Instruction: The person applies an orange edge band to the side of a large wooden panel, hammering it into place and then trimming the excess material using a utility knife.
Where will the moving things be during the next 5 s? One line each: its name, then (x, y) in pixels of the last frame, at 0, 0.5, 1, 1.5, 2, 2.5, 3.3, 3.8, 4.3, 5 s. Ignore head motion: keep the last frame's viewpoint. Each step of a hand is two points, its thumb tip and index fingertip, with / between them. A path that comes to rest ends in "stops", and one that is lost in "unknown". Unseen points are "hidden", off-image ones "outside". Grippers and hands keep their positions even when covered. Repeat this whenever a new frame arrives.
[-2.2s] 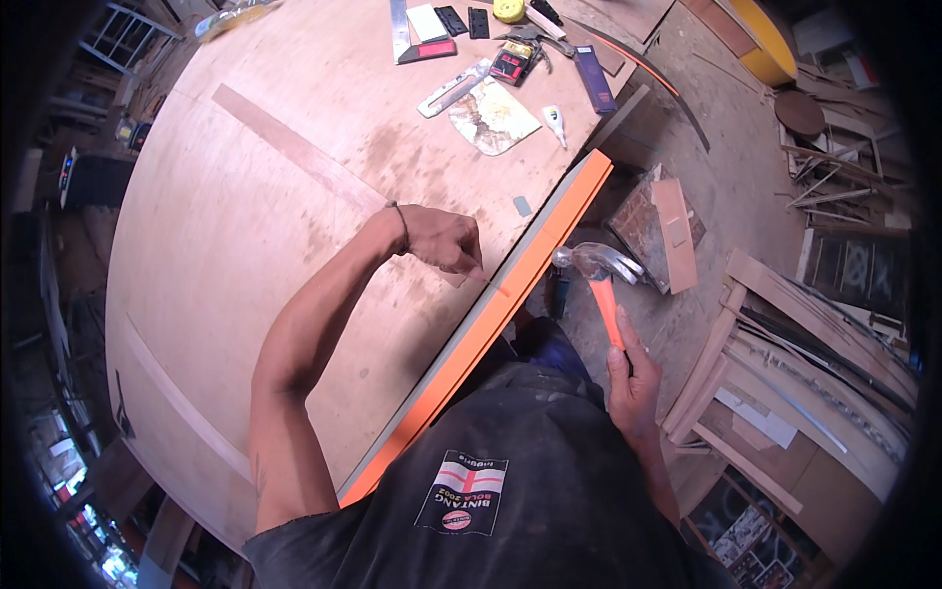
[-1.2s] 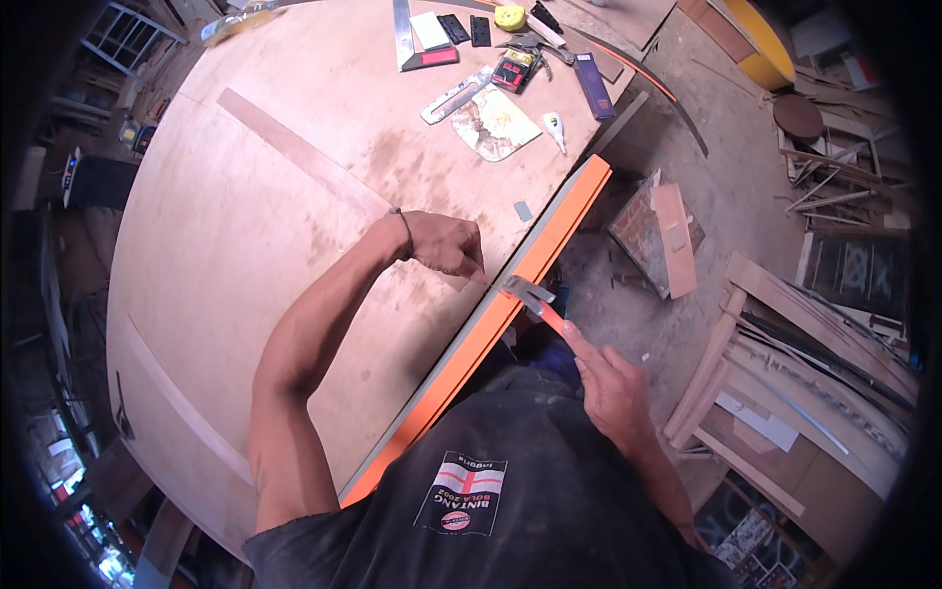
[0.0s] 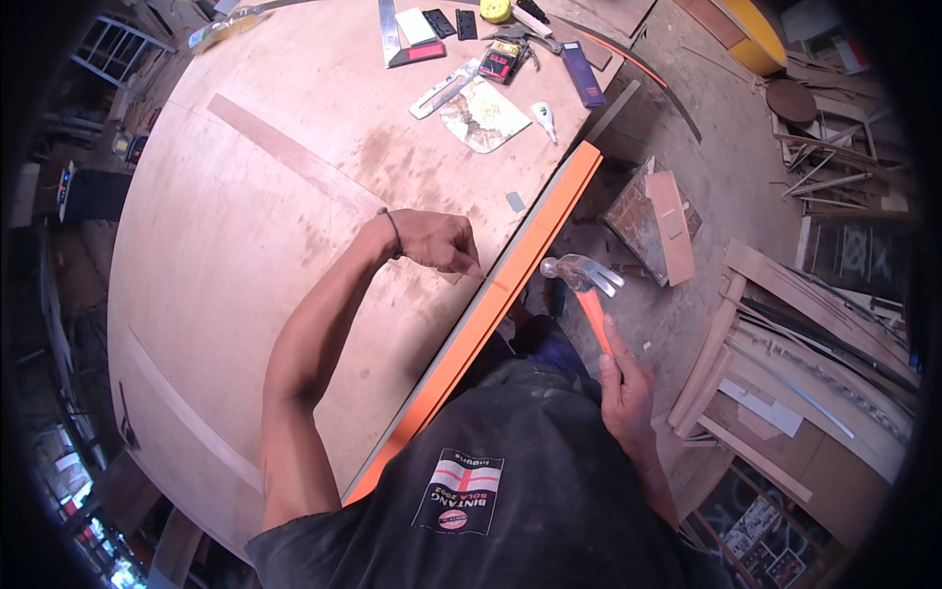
claw hammer with orange handle: (590, 303) (585, 304) (577, 304) (548, 310) (542, 311) (587, 307) (577, 311) (555, 318) (558, 316) (545, 315)
red utility knife: (481, 277) (482, 278) (481, 278) (481, 278) (481, 277) (481, 276) (482, 281) (482, 281) (433, 250) (481, 279)
right hand: (604, 358)/(606, 320) (602, 357)/(602, 319) (597, 355)/(599, 314) (578, 359)/(572, 317) (575, 359)/(560, 322) (600, 355)/(604, 317) (598, 363)/(596, 328) (583, 367)/(578, 327) (585, 365)/(580, 326) (576, 367)/(567, 325)

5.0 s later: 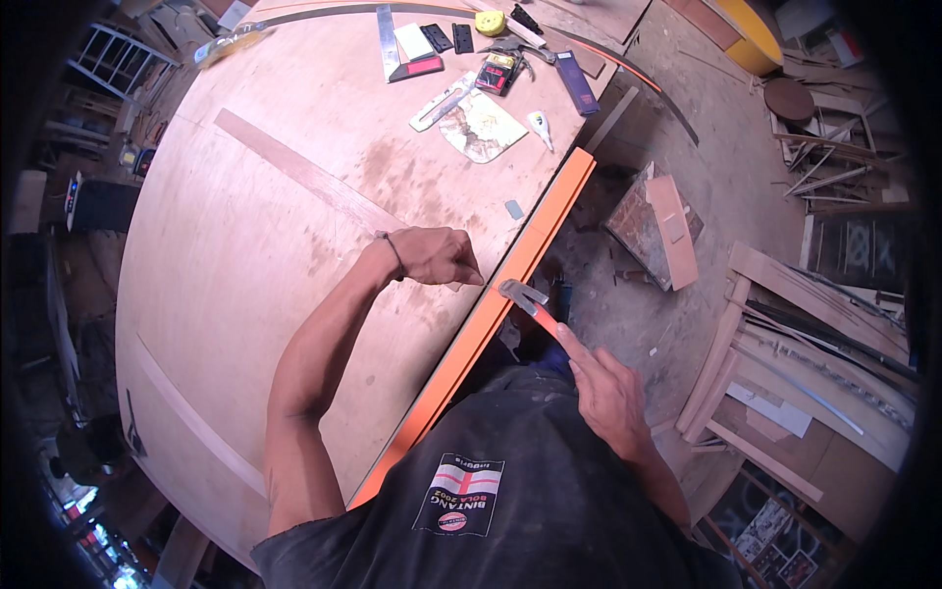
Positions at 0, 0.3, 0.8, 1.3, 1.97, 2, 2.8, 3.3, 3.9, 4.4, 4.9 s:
claw hammer with orange handle: (543, 317) (543, 314) (584, 312) (583, 314) (576, 313) (576, 313) (552, 322) (540, 322) (568, 313) (585, 306) (580, 306)
red utility knife: (481, 284) (481, 284) (432, 257) (483, 285) (482, 285) (482, 285) (434, 261) (432, 259) (480, 285) stops
right hand: (576, 368)/(565, 326) (575, 363)/(562, 324) (601, 361)/(603, 321) (601, 362)/(603, 323) (600, 365)/(597, 327) (600, 365)/(597, 326) (577, 367)/(571, 326) (566, 368)/(558, 327) (584, 359)/(582, 319) (600, 356)/(604, 315) (598, 357)/(597, 320)

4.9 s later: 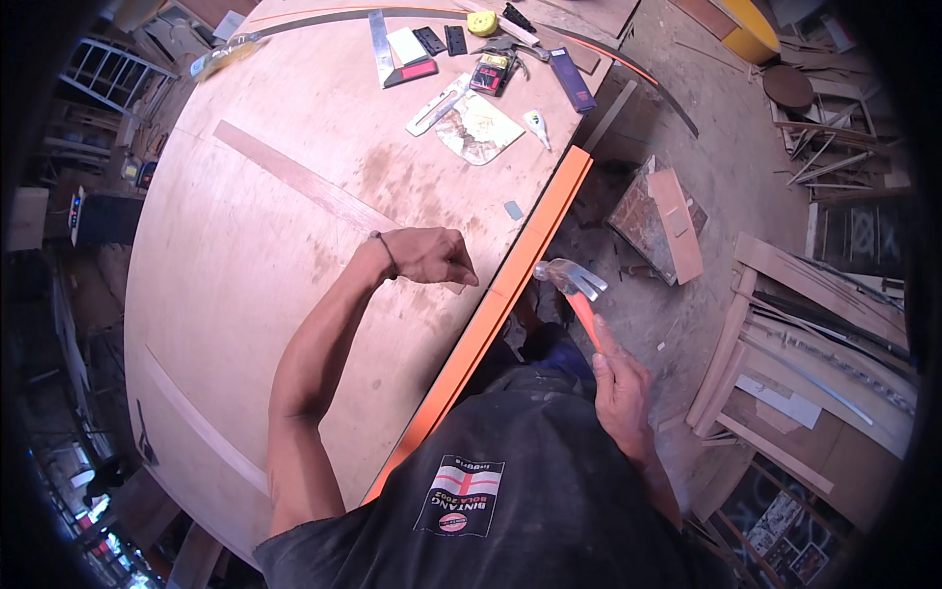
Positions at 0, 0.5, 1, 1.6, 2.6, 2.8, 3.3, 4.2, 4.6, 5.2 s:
claw hammer with orange handle: (581, 306) (535, 319) (563, 312) (580, 311) (573, 308) (564, 307) (537, 312) (531, 315) (598, 294) (667, 231)
red utility knife: (477, 286) (478, 285) (477, 283) (476, 285) (473, 283) (427, 256) (474, 280) (426, 258) (472, 283) (398, 261)
right hand: (601, 357)/(599, 319) (566, 364)/(552, 324) (582, 359)/(577, 319) (597, 360)/(598, 319) (593, 356)/(592, 316) (587, 357)/(585, 317) (568, 357)/(556, 315) (565, 361)/(550, 320) (610, 347)/(611, 308) (661, 275)/(672, 250)

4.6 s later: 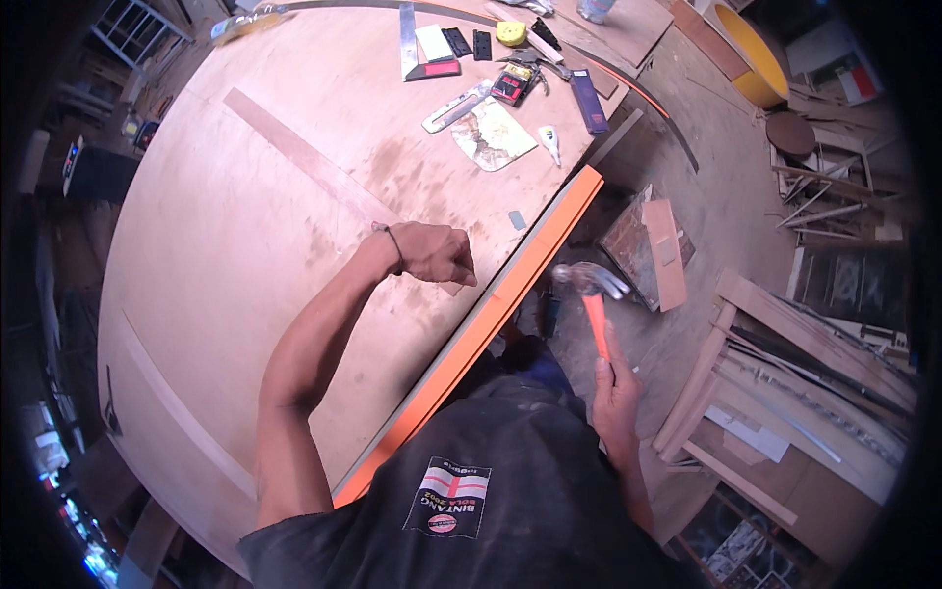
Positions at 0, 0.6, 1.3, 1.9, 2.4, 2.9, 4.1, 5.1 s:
claw hammer with orange handle: (595, 309) (665, 257) (581, 115) (568, 119) (645, 116) (631, 161) (581, 175) (710, 198)
red utility knife: (473, 284) (403, 253) (385, 311) (388, 331) (419, 285) (373, 314) (348, 383) (468, 234)
left hand: (472, 282)/(459, 281) (479, 286)/(459, 285) (465, 321)/(459, 323) (473, 330)/(467, 329) (480, 310)/(462, 310) (423, 300)/(408, 295) (367, 350)/(358, 348) (503, 236)/(485, 240)
right hand: (601, 362)/(606, 325) (655, 299)/(668, 276) (597, 143)/(589, 131) (589, 146)/(580, 135) (645, 148)/(649, 140) (606, 203)/(618, 189) (565, 237)/(565, 209) (686, 230)/(688, 217)

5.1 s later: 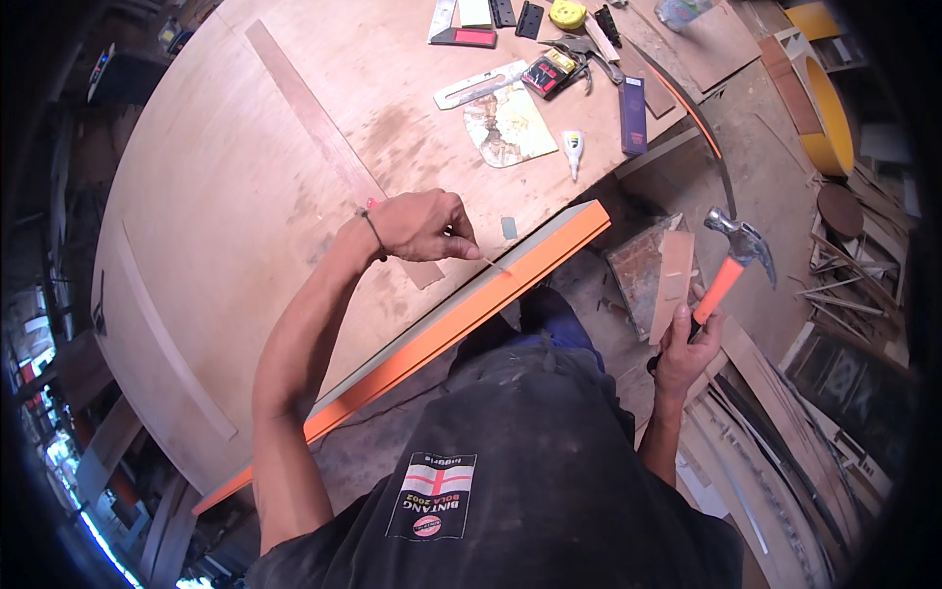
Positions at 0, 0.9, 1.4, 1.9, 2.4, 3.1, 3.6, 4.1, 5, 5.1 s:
claw hammer with orange handle: (726, 278) (703, 259) (586, 298) (579, 298) (569, 294) (632, 276) (629, 291) (628, 295) (603, 301) (602, 300)
red utility knife: (442, 239) (500, 244) (503, 247) (499, 243) (497, 244) (456, 191) (447, 197) (472, 234) (441, 289) (443, 288)
left hand: (476, 253)/(460, 248) (500, 250)/(469, 237) (501, 250)/(470, 236) (502, 249)/(470, 236) (497, 248)/(466, 233) (510, 251)/(479, 232) (496, 258)/(475, 235) (469, 247)/(441, 236) (440, 288)/(410, 281) (439, 289)/(409, 281)
right hand: (684, 304)/(693, 288) (666, 297)/(674, 281) (612, 335)/(596, 297) (605, 335)/(583, 302) (601, 331)/(582, 299) (633, 331)/(637, 294) (629, 346)/(638, 307) (626, 351)/(633, 312) (603, 357)/(610, 317) (602, 356)/(609, 317)

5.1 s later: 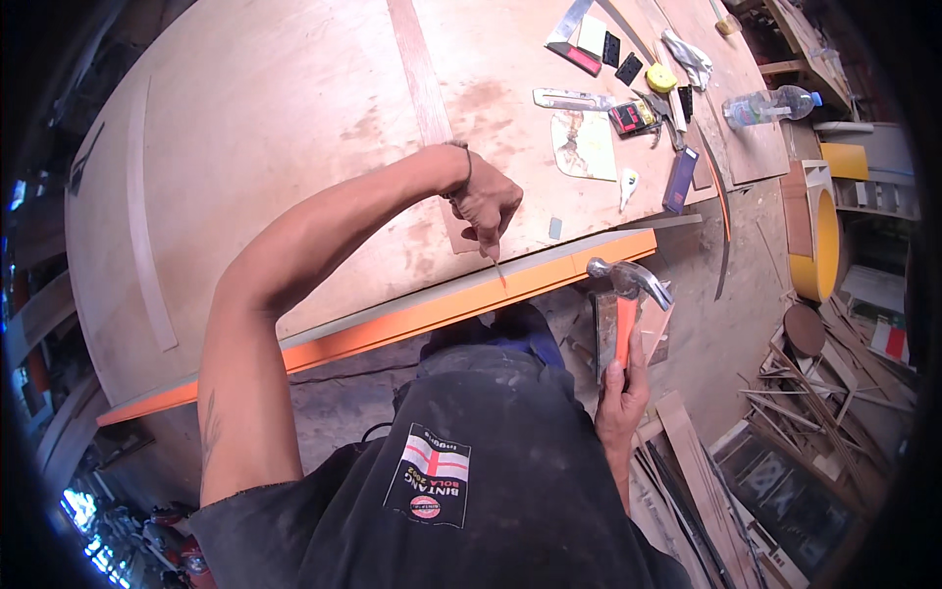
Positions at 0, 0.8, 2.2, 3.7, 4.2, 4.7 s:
claw hammer with orange handle: (627, 314) (552, 327) (557, 329) (670, 339) (620, 154) (540, 141)
red utility knife: (493, 255) (495, 255) (495, 253) (414, 119) (404, 266) (529, 350)
left hand: (488, 254)/(462, 237) (492, 259)/(468, 237) (493, 257)/(469, 240) (434, 125)/(436, 107) (404, 273)/(411, 263) (513, 322)/(498, 315)
right hand: (615, 363)/(626, 331) (564, 368)/(562, 331) (565, 367)/(561, 330) (643, 369)/(649, 361) (638, 178)/(639, 168) (562, 152)/(556, 134)

